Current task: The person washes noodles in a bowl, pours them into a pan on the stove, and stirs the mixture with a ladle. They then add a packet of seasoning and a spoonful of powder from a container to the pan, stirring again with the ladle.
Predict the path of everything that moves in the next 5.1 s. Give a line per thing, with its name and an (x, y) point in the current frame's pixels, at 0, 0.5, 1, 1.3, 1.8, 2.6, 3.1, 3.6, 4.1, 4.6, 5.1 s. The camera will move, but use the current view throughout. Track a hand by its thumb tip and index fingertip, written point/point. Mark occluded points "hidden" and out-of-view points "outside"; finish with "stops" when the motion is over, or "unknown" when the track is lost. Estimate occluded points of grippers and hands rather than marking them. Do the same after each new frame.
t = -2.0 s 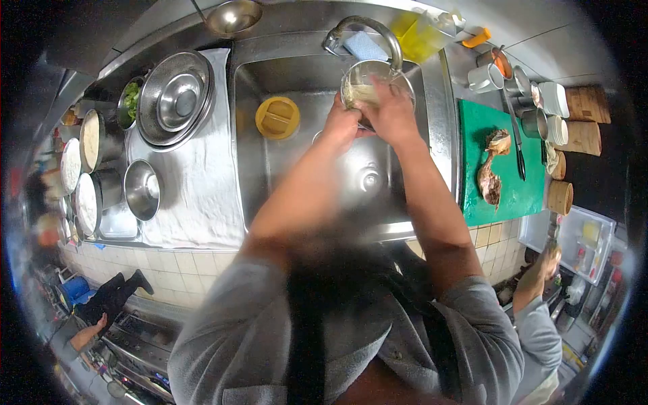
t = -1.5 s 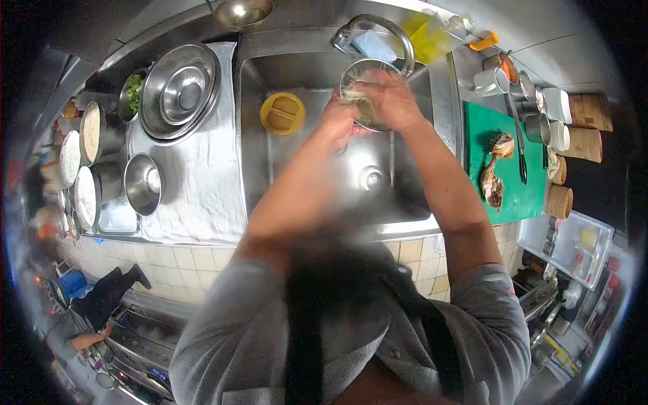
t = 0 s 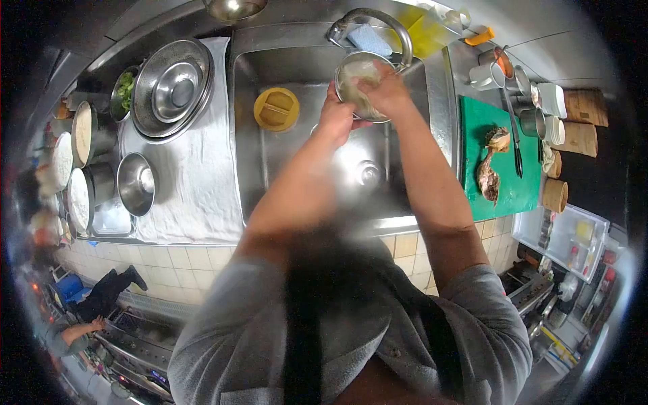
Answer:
small steel mixing bowl: (369, 87) (371, 92) (366, 88) (368, 93) (362, 92) (364, 96) (380, 102) (383, 133) (357, 139) (339, 137) (336, 135)
bunch of pale noodles: (358, 84) (355, 84) (357, 81) (358, 86) (364, 93) (366, 98) (381, 104) (384, 134) (356, 140) (327, 136) (331, 131)
left hand: (359, 106)/(347, 78) (359, 110)/(350, 88) (355, 109)/(341, 81) (358, 111)/(351, 87) (350, 110)/(344, 86) (349, 113)/(341, 89) (362, 81)/(362, 77) (356, 61)/(349, 68) (325, 149)/(326, 137) (313, 150)/(312, 138) (312, 151)/(309, 136)
right hand: (364, 83)/(370, 60) (365, 87)/(370, 69) (370, 89)/(365, 68) (371, 88)/(373, 71) (381, 109)/(372, 74) (353, 55)/(357, 57) (406, 101)/(403, 97) (410, 137)/(407, 135) (389, 120)/(395, 106) (338, 138)/(332, 119) (320, 153)/(324, 116)

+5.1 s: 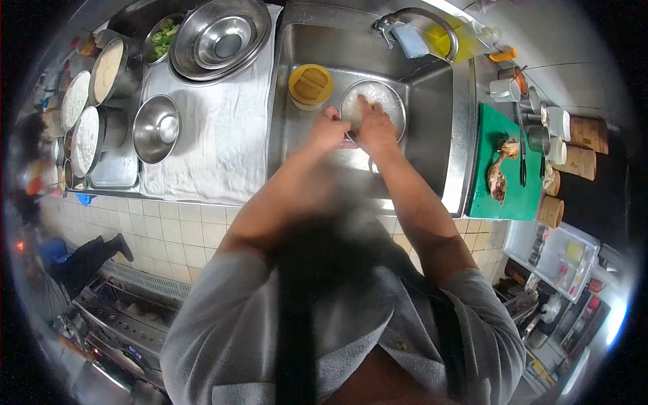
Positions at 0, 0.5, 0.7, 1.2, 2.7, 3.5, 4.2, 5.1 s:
small steel mixing bowl: (373, 113) (368, 116) (369, 113) (371, 111) (392, 93) (451, 70) (423, 106) (416, 92)
bunch of pale noodles: (369, 109) (365, 115) (365, 112) (370, 111) (379, 90) (399, 100) (413, 108) (416, 103)
left hand: (348, 124)/(346, 111) (346, 124)/(344, 114) (345, 121)/(344, 111) (348, 120)/(347, 110) (368, 113)/(359, 108) (427, 97)/(431, 92) (396, 46)/(391, 56) (455, 72)/(449, 72)
right hand: (355, 128)/(364, 94) (380, 111)/(366, 103) (382, 105)/(375, 91) (378, 102)/(377, 86) (369, 88)/(395, 74) (430, 60)/(422, 51) (446, 121)/(443, 121) (437, 103)/(436, 104)

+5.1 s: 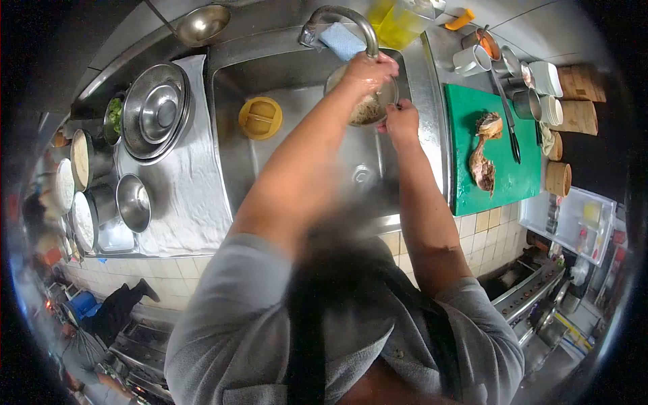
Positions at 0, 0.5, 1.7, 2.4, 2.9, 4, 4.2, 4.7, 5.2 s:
small steel mixing bowl: (362, 96) (326, 77) (360, 94) (341, 93) (359, 97) (365, 103) (356, 116) (310, 155) (268, 204)
bunch of pale noodles: (366, 108) (321, 90) (353, 106) (342, 96) (355, 104) (366, 109) (356, 121) (310, 156) (264, 209)
left hand: (395, 62)/(391, 64) (414, 135)/(393, 104) (337, 101)/(331, 96) (318, 104)/(313, 99) (328, 94)/(323, 93) (307, 69)/(318, 45) (317, 86)/(307, 70) (291, 172)/(290, 163) (264, 226)/(261, 216)
right hand: (388, 103)/(389, 102) (353, 78)/(356, 83) (394, 95)/(399, 86) (346, 76)/(354, 62) (392, 94)/(391, 95) (395, 114)/(398, 110) (387, 126)/(388, 121) (320, 151)/(318, 129) (275, 207)/(252, 198)

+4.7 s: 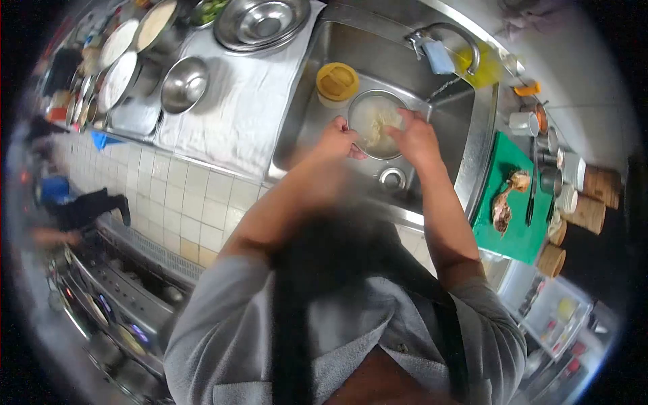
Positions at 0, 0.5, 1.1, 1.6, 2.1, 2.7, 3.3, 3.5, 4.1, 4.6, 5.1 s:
small steel mixing bowl: (380, 125) (334, 139) (230, 221) (194, 262) (170, 291) (135, 281) (120, 257) (109, 251) (90, 241) (87, 265) (84, 274)
bunch of pale noodles: (380, 126) (327, 142) (227, 227) (187, 273) (156, 281) (132, 286) (109, 273) (101, 263) (82, 249) (80, 270) (84, 275)
left hand: (358, 130)/(357, 124) (317, 159)/(316, 149) (224, 240)/(221, 238) (202, 282)/(202, 283) (181, 310)/(180, 306) (143, 298)/(141, 293) (126, 275)/(126, 272) (114, 268)/(114, 265) (94, 254)/(95, 251) (90, 272)/(91, 271) (86, 278)/(88, 278)
right hand: (395, 123)/(401, 106) (339, 145)/(322, 127) (228, 232)/(215, 221) (187, 269)/(179, 269) (172, 293)/(168, 293) (114, 292)/(112, 293) (104, 268)/(105, 271) (97, 259)/(99, 260) (79, 245)/(81, 248) (78, 266)/(80, 271) (86, 271)/(85, 280)

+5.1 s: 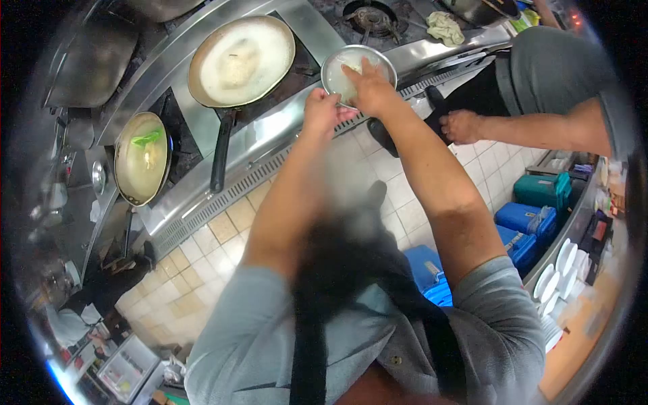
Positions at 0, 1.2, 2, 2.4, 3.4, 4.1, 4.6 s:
small steel mixing bowl: (358, 77) (356, 72) (356, 72) (357, 72) (354, 79) (282, 59) (197, 123)
bunch of pale noodles: (354, 78) hidden hidden (362, 78) (344, 91) (239, 39) (215, 44)
stove control knob: hidden (290, 138) (307, 131) hidden hidden hidden hidden
left hand: (338, 90)/(335, 90) (291, 133)/(295, 131) (314, 126)/(319, 128) (343, 91)/(338, 89) (334, 99)/(326, 90) (256, 93)/(255, 84) (192, 158)/(189, 158)
right hand: (353, 96)/(345, 63) (349, 81)/(343, 74) (350, 82)/(341, 74) (363, 70)/(349, 64) (350, 83)/(340, 64) (273, 28)/(256, 19) (233, 25)/(226, 19)

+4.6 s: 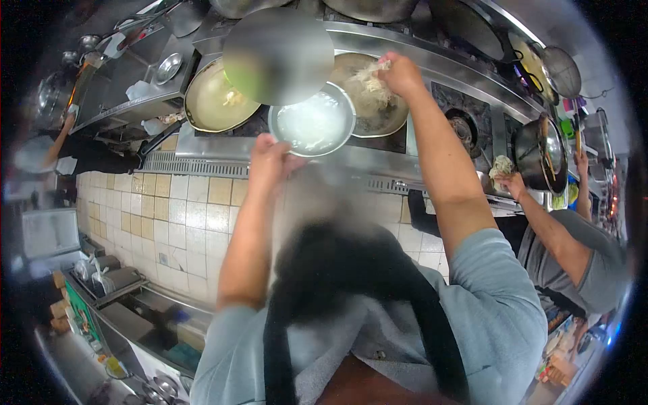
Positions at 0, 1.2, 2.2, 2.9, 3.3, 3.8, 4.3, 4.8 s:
small steel mixing bowl: (312, 118) (289, 121) (318, 121) (325, 117) (329, 118) (325, 114) (251, 142) (146, 203)
bunch of pale noodles: (373, 81) (360, 95) stops
left hand: (288, 139)/(284, 136) (269, 144)/(260, 143) (296, 141)/(283, 138) (302, 137)/(294, 133) (304, 138)/(292, 133) (299, 132)/(300, 127) (228, 167)/(228, 161) (139, 225)/(136, 226)
right hand: (384, 71)/(383, 61) (303, 133)/(277, 120) (346, 75)/(335, 64) (323, 115)/(309, 97) (338, 142)/(331, 141) (347, 138)/(342, 134) (386, 96)/(384, 91) (296, 79)/(297, 77)

